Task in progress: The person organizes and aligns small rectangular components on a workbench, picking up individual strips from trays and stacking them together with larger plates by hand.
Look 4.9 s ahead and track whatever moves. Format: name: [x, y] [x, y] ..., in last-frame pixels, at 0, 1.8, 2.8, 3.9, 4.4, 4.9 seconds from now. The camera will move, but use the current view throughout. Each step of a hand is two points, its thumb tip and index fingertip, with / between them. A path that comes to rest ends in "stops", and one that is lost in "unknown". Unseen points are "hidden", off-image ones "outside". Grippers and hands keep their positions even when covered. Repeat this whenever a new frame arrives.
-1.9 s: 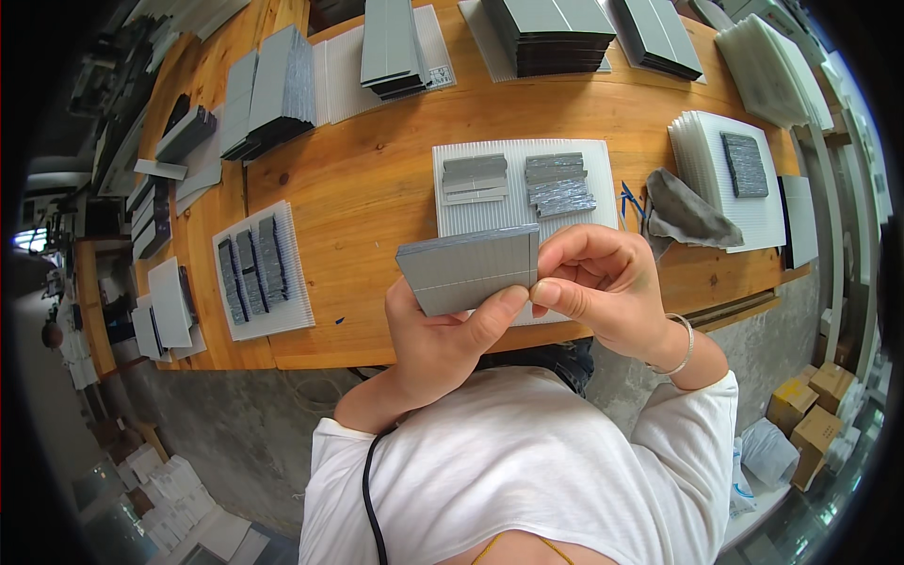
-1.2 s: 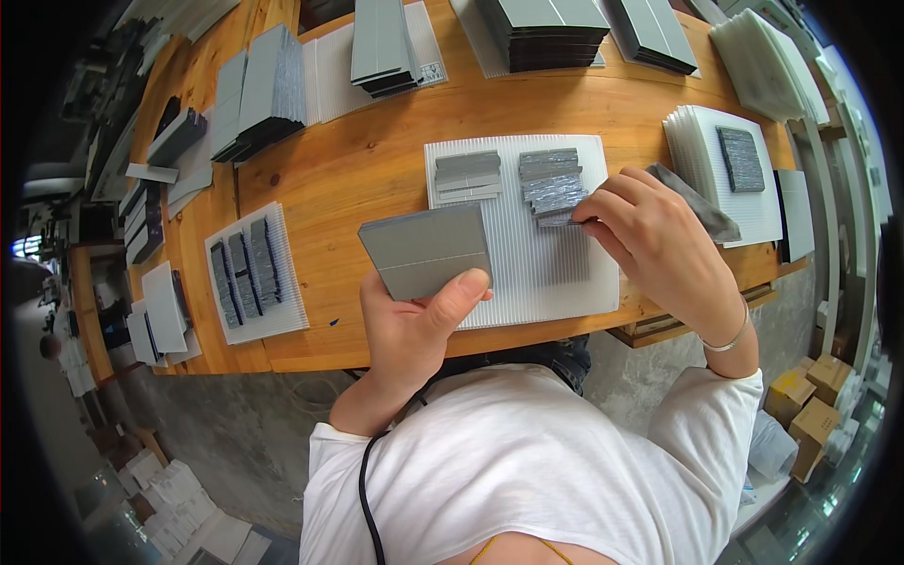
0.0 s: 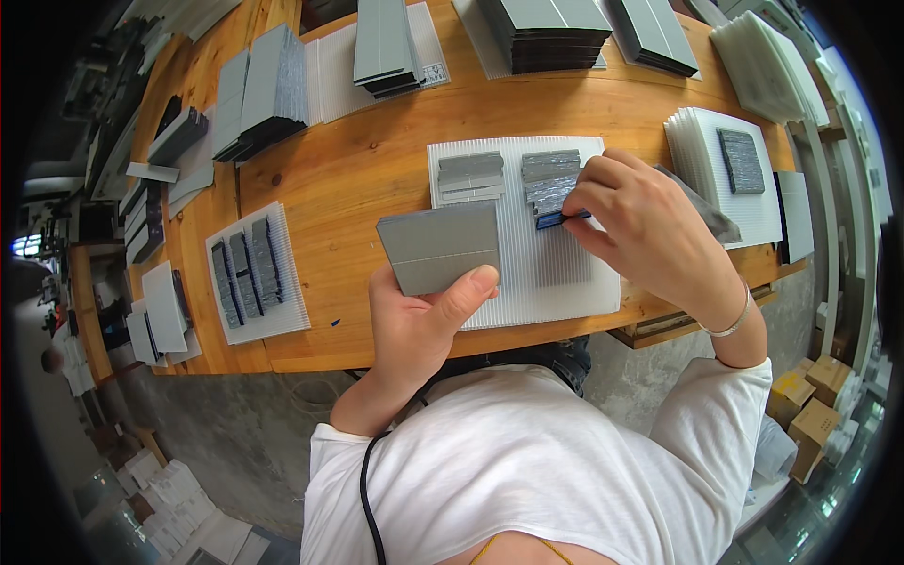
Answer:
stack of gray rectangular plates: [441, 247] hidden [464, 251] stops
single thin blue strip: hidden [555, 215] hidden [547, 281] [542, 324] [560, 221]
right hand: [581, 222]/[589, 213] [580, 220]/[585, 210] [578, 229]/[589, 221] [572, 319]/[578, 283] [569, 324]/[572, 311] [589, 226]/[595, 215]

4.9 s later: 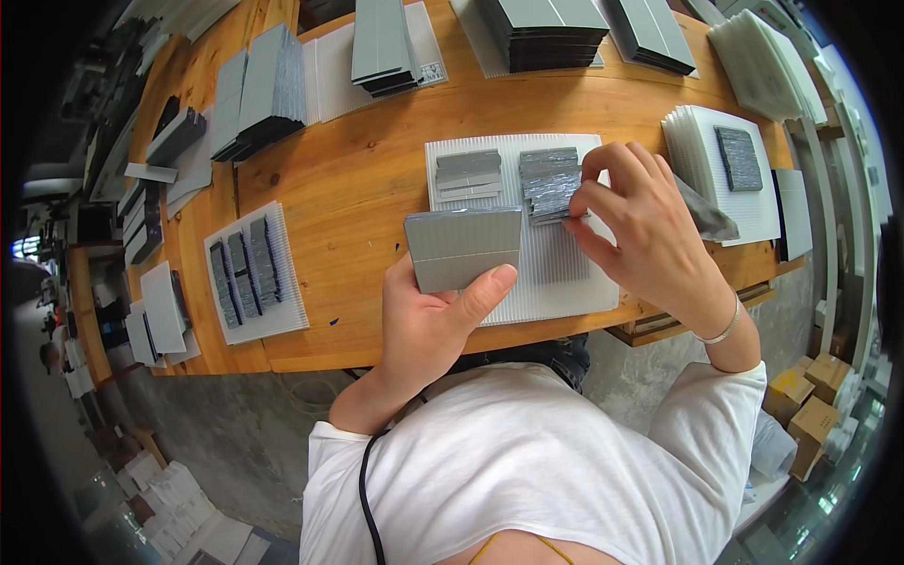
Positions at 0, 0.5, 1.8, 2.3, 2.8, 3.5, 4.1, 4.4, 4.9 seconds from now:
stack of gray rectangular plates: [463, 249] [456, 275] [467, 259] [453, 244] [442, 242] [454, 252] [469, 258] [480, 257] [451, 245]
bundle of narrow gray-blue strips: hidden hidden hidden [546, 240] [558, 222] hidden hidden hidden hidden
left hand: [504, 276]/[500, 237] [508, 285]/[504, 256] [505, 283]/[495, 252] [499, 271]/[497, 249] [482, 267]/[481, 252] [496, 280]/[491, 241] [502, 285]/[488, 243] [509, 288]/[500, 245] [488, 276]/[488, 245]
right hand: [587, 223]/[593, 213] [532, 301]/[527, 254] [536, 287]/[525, 261] [555, 271]/[549, 244] [589, 228]/[590, 217] [525, 288]/[515, 246] [535, 285]/[525, 253] [541, 288]/[532, 258] [577, 257]/[577, 224]

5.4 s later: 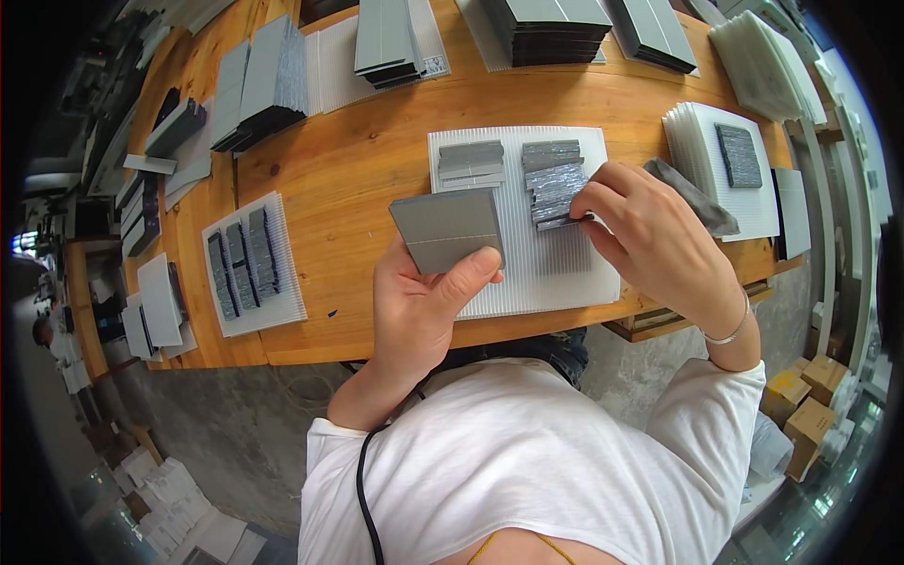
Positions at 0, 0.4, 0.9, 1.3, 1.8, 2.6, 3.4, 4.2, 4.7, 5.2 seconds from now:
stack of gray rectangular plates: [448, 230] [454, 232] [472, 243] [481, 254] [494, 252] [455, 235] [478, 245] [497, 256] [481, 256] [468, 240]
bundle of narrow gray-blue strips: hidden hidden hidden hidden hidden hidden hidden hidden [551, 247] [563, 232]
left hand: [484, 257]/[482, 236] [489, 259]/[486, 232] [504, 274]/[498, 230] [513, 276]/[498, 243] [519, 282]/[498, 236] [488, 265]/[473, 228] [508, 274]/[495, 227] [521, 290]/[514, 243] [509, 288]/[503, 243] [497, 269]/[490, 223]
right hand: [599, 226]/[594, 212] [576, 227]/[575, 205] [533, 279]/[531, 227] [538, 266]/[529, 231] [551, 272]/[543, 248] [602, 238]/[602, 226] [544, 273]/[545, 237] [549, 283]/[542, 260] [561, 278]/[551, 249] [602, 240]/[601, 227]

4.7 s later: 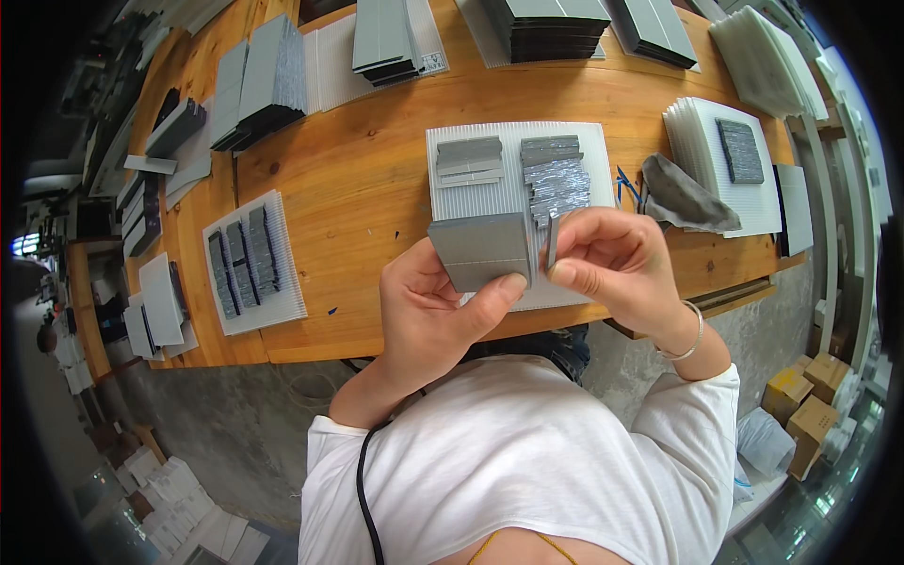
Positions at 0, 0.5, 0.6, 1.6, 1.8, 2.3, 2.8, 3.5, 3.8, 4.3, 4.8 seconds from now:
stack of gray rectangular plates: [480, 251] [466, 236] [466, 235] [486, 246] [491, 253] [501, 259] [460, 243] [459, 236] [460, 233] [510, 180] [539, 167]
bundle of narrow gray-blue strips: [551, 243] [564, 228] [567, 227] hidden hidden hidden hidden hidden hidden hidden hidden
bundle of narrow gray-blue strips: hidden hidden hidden hidden hidden hidden [583, 228] [565, 234] [567, 224] hidden hidden
left hand: [509, 284]/[502, 238] [496, 264]/[489, 219] [497, 264]/[489, 219] [515, 277]/[506, 232] [518, 280]/[503, 237] [522, 291]/[514, 250] [494, 283]/[482, 229] [490, 274]/[476, 219] [491, 266]/[477, 214] [538, 216]/[532, 164] [565, 195]/[561, 148]
right hand: [561, 274]/[551, 245] [603, 235]/[601, 223] [603, 231]/[599, 212] [539, 272]/[532, 238] [546, 270]/[536, 244] [555, 285]/[544, 258] [598, 255]/[593, 224] [588, 243]/[593, 219] [573, 239]/[581, 214] [669, 176]/[626, 103] [653, 166]/[606, 101]

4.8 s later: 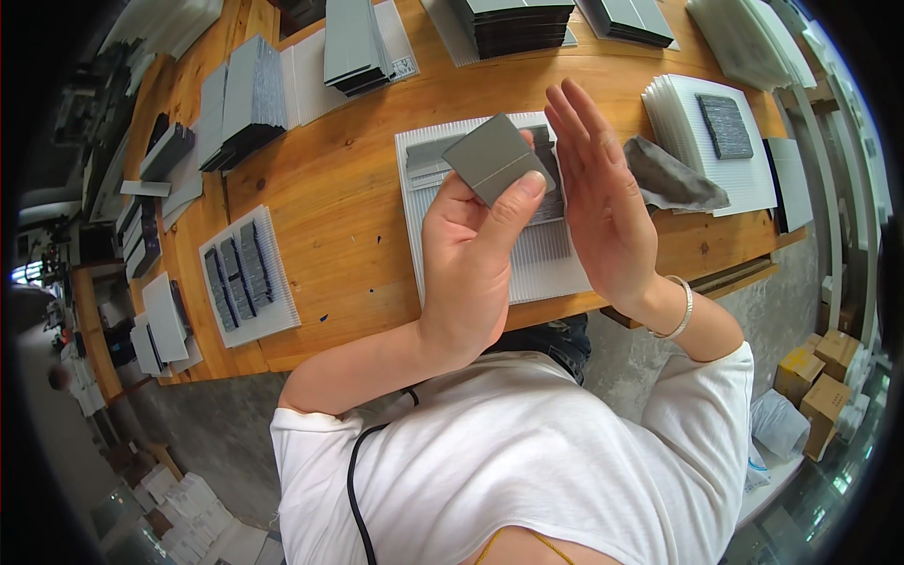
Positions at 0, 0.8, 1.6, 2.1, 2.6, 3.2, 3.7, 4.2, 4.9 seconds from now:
stack of gray rectangular plates: [499, 160] [481, 204] [481, 253] [476, 245] [429, 225] [450, 226] [472, 225] [465, 228] [465, 242]
bundle of narrow gray-blue strips: hidden hidden hidden [527, 242] [533, 241] [534, 230] [537, 224] hidden hidden
left hand: [527, 186]/[521, 138] [510, 242]/[500, 180] [502, 276]/[484, 236] [506, 278]/[496, 238] [459, 255]/[449, 216] [472, 250]/[466, 215] [496, 257]/[490, 213] [493, 260]/[487, 219] [488, 267]/[477, 233]
right hand: [621, 146]/[570, 86] [543, 251]/[545, 173] [527, 274]/[525, 248] [537, 275]/[529, 249] [576, 243]/[572, 227] [577, 241]/[570, 225] [573, 235]/[566, 210] [534, 260]/[535, 217] [516, 268]/[506, 233]

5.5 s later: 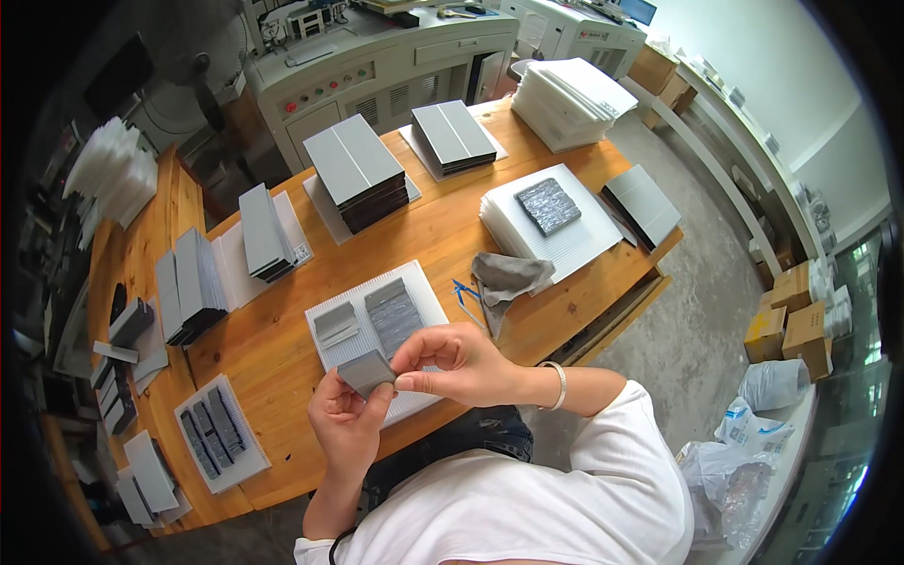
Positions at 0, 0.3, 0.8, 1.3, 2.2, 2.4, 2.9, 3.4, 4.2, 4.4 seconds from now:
stack of gray rectangular plates: [366, 371] [382, 359] [371, 358] [342, 360] [374, 362] stops
left hand: [387, 385]/[371, 369] [401, 377]/[388, 354] [391, 374]/[381, 348] [361, 376]/[351, 351] [392, 381]/[376, 352] stops
right hand: [405, 383]/[395, 371] [416, 373]/[408, 358] [416, 366]/[407, 350] [446, 351]/[435, 344] [405, 374]/[393, 348] [409, 377]/[398, 358] stops

